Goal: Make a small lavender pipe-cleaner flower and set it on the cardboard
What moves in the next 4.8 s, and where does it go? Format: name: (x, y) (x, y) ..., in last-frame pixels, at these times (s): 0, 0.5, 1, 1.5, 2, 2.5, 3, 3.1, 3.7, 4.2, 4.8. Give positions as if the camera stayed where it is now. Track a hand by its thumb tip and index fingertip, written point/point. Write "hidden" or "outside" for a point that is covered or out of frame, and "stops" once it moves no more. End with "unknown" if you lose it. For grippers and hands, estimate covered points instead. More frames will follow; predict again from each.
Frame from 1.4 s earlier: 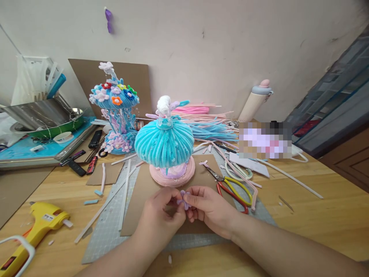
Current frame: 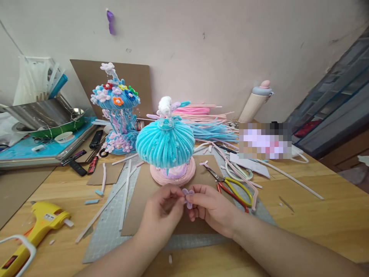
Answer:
small lavender pipe-cleaner flower: (188, 198) (188, 196) (186, 197) (184, 195) (184, 199) (184, 194) (183, 198) (183, 198) (183, 191) (184, 196) (184, 194)
left hand: (186, 199)/(187, 199) (185, 199)/(189, 199) (187, 199)/(188, 200) (188, 194)/(182, 197) (188, 199)/(183, 205) (185, 192)/(179, 198) (186, 198)/(183, 200) (185, 200)/(183, 203) (186, 193)/(180, 195) (185, 197)/(184, 201) (186, 195)/(184, 199)
right hand: (185, 198)/(188, 202) (186, 196)/(187, 201) (183, 197)/(188, 200) (182, 197)/(187, 201) (183, 199)/(188, 206) (182, 194)/(186, 198) (181, 196)/(186, 199) (181, 198)/(186, 201) (182, 195)/(184, 194) (183, 196)/(186, 199) (186, 195)/(186, 201)

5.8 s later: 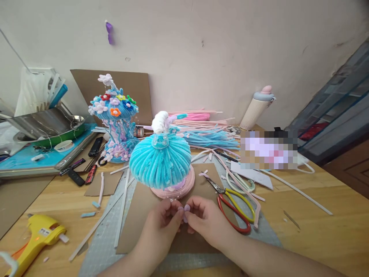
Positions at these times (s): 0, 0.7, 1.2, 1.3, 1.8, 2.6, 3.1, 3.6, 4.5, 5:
left hand: (186, 209)/(185, 214) (182, 213)/(183, 220) (184, 210)/(183, 214) (184, 211)/(184, 216) (185, 212)/(185, 213) (183, 212)/(183, 222) (183, 209)/(183, 216) (185, 213)/(183, 219) (182, 212)/(179, 221) (181, 207)/(181, 211)

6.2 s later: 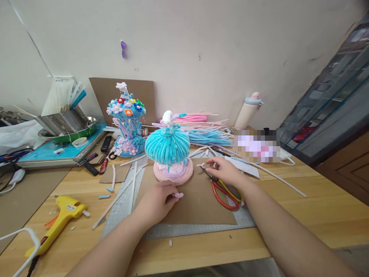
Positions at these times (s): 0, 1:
left hand: (180, 196)/(181, 202) (167, 192)/(181, 183)

